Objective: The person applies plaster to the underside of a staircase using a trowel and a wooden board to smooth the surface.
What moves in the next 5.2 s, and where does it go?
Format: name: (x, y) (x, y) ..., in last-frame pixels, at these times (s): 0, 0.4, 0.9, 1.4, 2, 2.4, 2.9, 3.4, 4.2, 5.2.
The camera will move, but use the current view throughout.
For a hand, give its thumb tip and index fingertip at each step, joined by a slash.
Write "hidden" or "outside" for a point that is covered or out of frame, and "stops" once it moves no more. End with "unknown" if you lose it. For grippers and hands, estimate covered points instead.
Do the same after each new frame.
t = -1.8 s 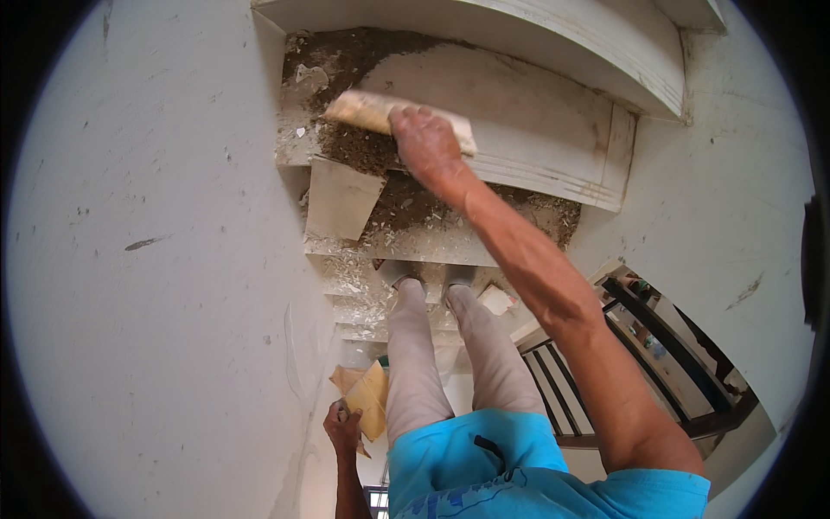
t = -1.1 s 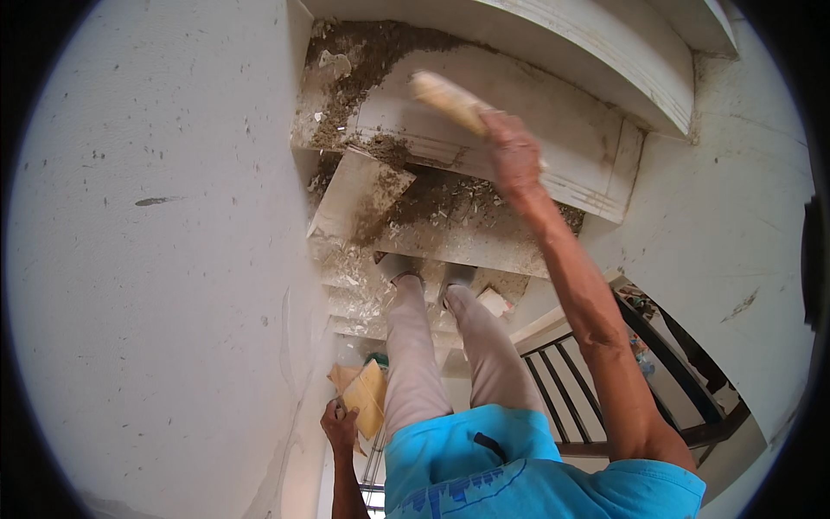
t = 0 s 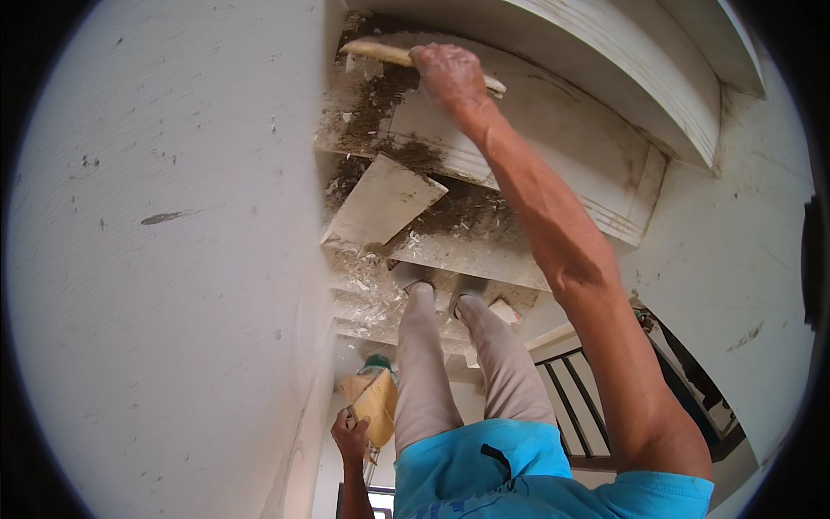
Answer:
flat pale scraping board: (423, 64) (398, 145) (520, 171) (469, 211) (608, 148) (576, 122) (545, 89) (513, 79) (416, 46) (393, 92)
right hand: (428, 63)/(423, 60) (403, 154)/(403, 151) (533, 190)/(519, 163) (489, 223)/(472, 198) (614, 154)/(608, 137) (578, 128)/(573, 118) (555, 98)/(542, 83) (524, 86)/(511, 73) (427, 48)/(409, 35) (401, 95)/(386, 86)

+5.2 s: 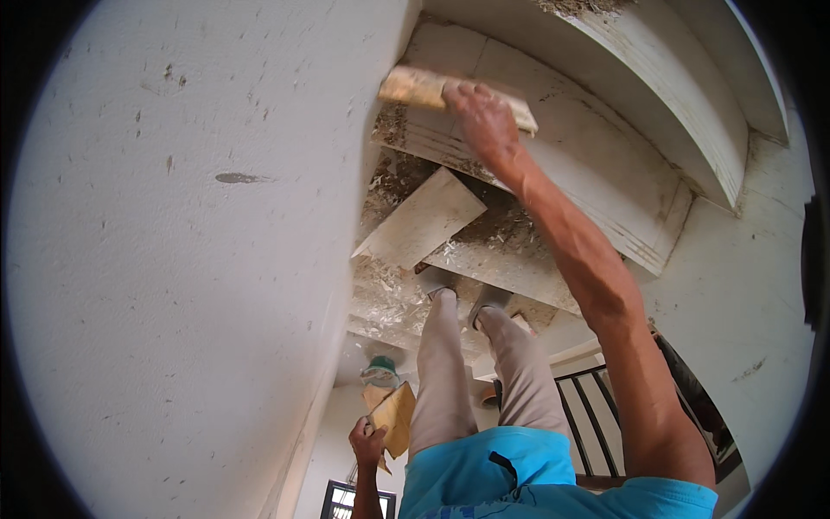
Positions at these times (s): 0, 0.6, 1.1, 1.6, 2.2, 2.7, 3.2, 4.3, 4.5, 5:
flat pale scraping board: (458, 97) (493, 112) (546, 159) (631, 149) (526, 166) (498, 168) (655, 224) (567, 162) (590, 155) (567, 114)
right hand: (464, 102)/(451, 90) (505, 116)/(485, 101) (559, 176)/(541, 153) (635, 159)/(630, 142) (531, 184)/(524, 157) (511, 181)/(498, 167) (652, 243)/(657, 225) (578, 178)/(567, 154) (596, 161)/(590, 148) (571, 125)/(568, 119)

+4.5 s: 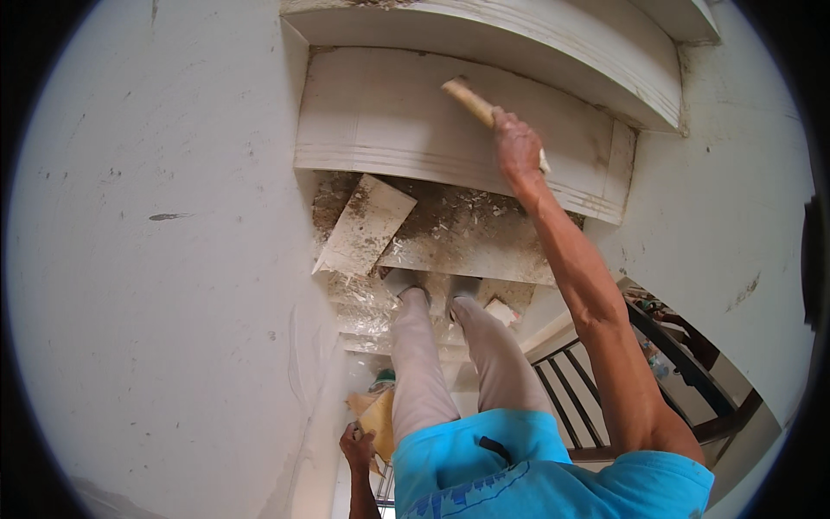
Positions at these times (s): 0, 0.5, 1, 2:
flat pale scraping board: (497, 122) (464, 92) (394, 70) (358, 68)
right hand: (504, 126)/(496, 116) (470, 100)/(466, 96) (398, 74)/(394, 70) (360, 72)/(354, 70)

